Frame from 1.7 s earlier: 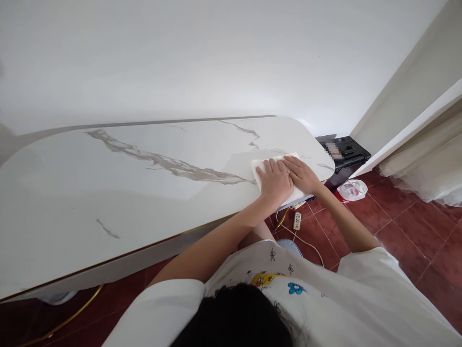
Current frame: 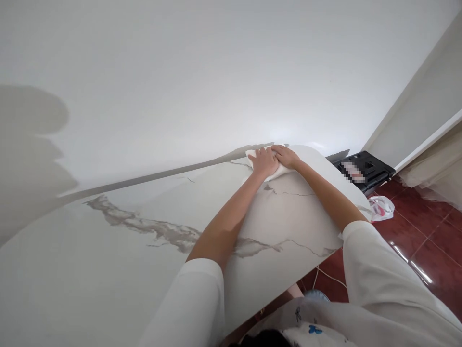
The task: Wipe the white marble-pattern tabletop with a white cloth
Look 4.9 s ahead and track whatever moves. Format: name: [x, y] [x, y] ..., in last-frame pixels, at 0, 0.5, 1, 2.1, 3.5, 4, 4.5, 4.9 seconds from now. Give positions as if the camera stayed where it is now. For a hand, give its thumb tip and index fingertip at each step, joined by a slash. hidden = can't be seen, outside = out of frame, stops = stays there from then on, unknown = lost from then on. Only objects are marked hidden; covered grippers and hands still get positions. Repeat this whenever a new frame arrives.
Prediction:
white folded cloth: [269, 161] [274, 159] [282, 163] [301, 203] [293, 179] [279, 164] [273, 160] [285, 159]
left hand: [273, 156]/[271, 152] [280, 153]/[275, 150] [287, 158]/[283, 153] [308, 200]/[301, 190] [299, 175]/[296, 169] [283, 159]/[281, 154] [279, 154]/[276, 150] [290, 152]/[285, 148]
right hand: [277, 155]/[267, 150] [281, 152]/[273, 147] [289, 157]/[281, 151] [309, 195]/[299, 184] [302, 172]/[292, 165] [288, 157]/[279, 151] [282, 153]/[274, 148] [291, 152]/[282, 147]

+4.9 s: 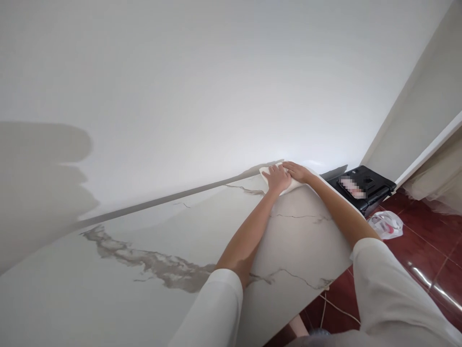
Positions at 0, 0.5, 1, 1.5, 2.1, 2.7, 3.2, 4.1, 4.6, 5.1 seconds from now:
white folded cloth: [282, 178] [288, 192] [300, 217] [310, 232] [323, 226] [294, 191] [278, 177] [297, 183] [313, 205] [325, 224]
left hand: [286, 171]/[281, 168] [293, 186]/[287, 180] [306, 210]/[297, 198] [321, 229]/[308, 212] [331, 220]/[319, 205] [297, 185]/[293, 179] [283, 172]/[279, 168] [302, 179]/[295, 172] [320, 200]/[309, 189] [335, 220]/[320, 204]
right hand: [288, 170]/[279, 167] [294, 184]/[286, 177] [306, 206]/[296, 196] [318, 223]/[306, 209] [327, 213]/[316, 201] [299, 183]/[291, 175] [284, 170]/[277, 165] [303, 177]/[294, 170] [318, 196]/[308, 187] [331, 213]/[317, 202]

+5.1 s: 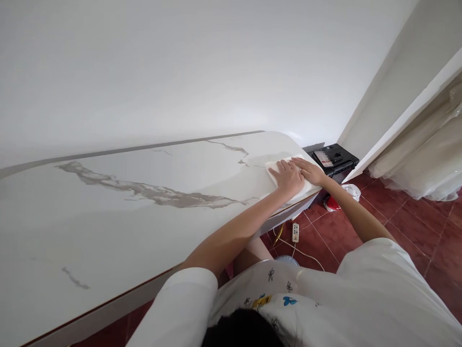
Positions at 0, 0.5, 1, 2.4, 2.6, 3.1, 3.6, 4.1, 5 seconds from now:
white folded cloth: [292, 178] [302, 177] [280, 158] [277, 145] [282, 149] [294, 162] [268, 169] [150, 214] outside
left hand: [299, 173]/[290, 162] [308, 171]/[299, 161] [284, 152]/[279, 145] [281, 139]/[274, 134] [286, 143]/[279, 138] [299, 156]/[292, 148] [270, 167]/[270, 159] [144, 211]/[153, 191] outside
right hand: [298, 170]/[288, 162] [306, 169]/[296, 162] [286, 151]/[277, 145] [282, 139]/[274, 135] [286, 143]/[278, 138] [299, 156]/[291, 149] [274, 164]/[270, 156] [152, 207]/[153, 191] outside

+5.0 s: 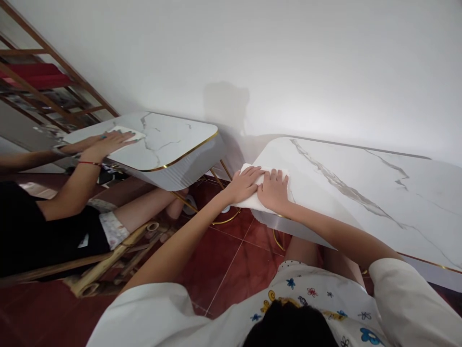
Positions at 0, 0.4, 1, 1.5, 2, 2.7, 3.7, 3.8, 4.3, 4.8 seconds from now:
white folded cloth: [260, 189] [262, 175] [275, 151] [285, 143] [286, 150] [273, 171] [280, 178] [282, 172] [286, 152] [289, 144]
left hand: [257, 184]/[266, 172] [260, 170]/[268, 161] [273, 148]/[279, 142] [283, 140]/[288, 136] [286, 148]/[292, 142] [273, 171]/[279, 161] [279, 176]/[285, 165] [282, 170]/[288, 160] [284, 149]/[290, 143] [288, 140]/[293, 136]
right hand: [262, 183]/[267, 171] [265, 170]/[269, 161] [277, 147]/[280, 142] [287, 139]/[289, 136] [290, 147]/[293, 141] [274, 171]/[280, 159] [283, 176]/[286, 165] [286, 169]/[288, 160] [288, 149]/[289, 144] [292, 140]/[292, 136]

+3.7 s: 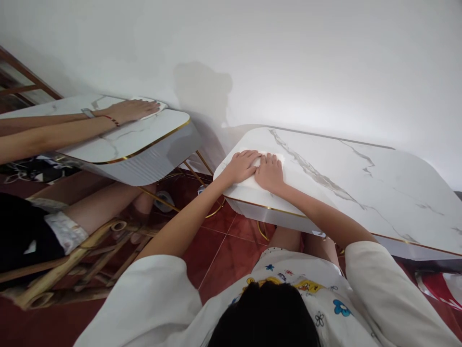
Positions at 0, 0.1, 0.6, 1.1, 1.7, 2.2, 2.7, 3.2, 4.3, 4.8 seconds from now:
white folded cloth: [256, 170] [259, 164] [264, 144] [268, 135] [278, 135] [274, 144] [262, 169] [258, 190] [275, 145] [281, 136]
left hand: [255, 167]/[262, 156] [258, 161]/[265, 151] [261, 140]/[268, 135] [266, 131]/[272, 127] [276, 132]/[282, 128] [273, 142]/[279, 136] [259, 165]/[266, 155] [255, 184]/[261, 172] [272, 141]/[278, 137] [279, 133]/[283, 129]
right hand: [259, 167]/[263, 156] [262, 160]/[265, 151] [266, 140]/[267, 135] [270, 131]/[271, 127] [280, 132]/[281, 128] [277, 142]/[279, 135] [263, 166]/[268, 155] [259, 186]/[264, 172] [278, 141]/[276, 137] [284, 132]/[282, 129]

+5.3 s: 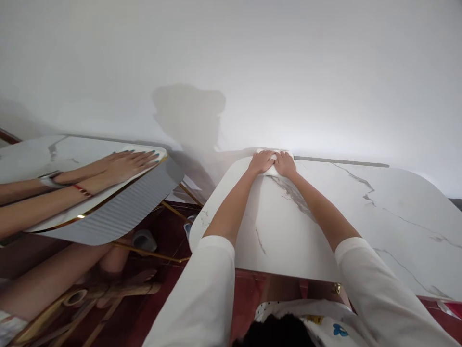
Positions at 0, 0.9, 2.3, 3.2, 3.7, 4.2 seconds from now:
white folded cloth: [273, 163] [272, 188] [274, 214] [277, 167] [276, 163] [283, 164]
left hand: [272, 159]/[277, 153] [268, 186]/[276, 176] [271, 211]/[275, 195] [274, 165]/[280, 158] [275, 161]/[280, 154] unknown
right hand: [277, 159]/[276, 153] [274, 187]/[276, 175] [276, 212]/[277, 195] [278, 165]/[278, 157] [279, 161]/[279, 153] [286, 161]/[286, 154]

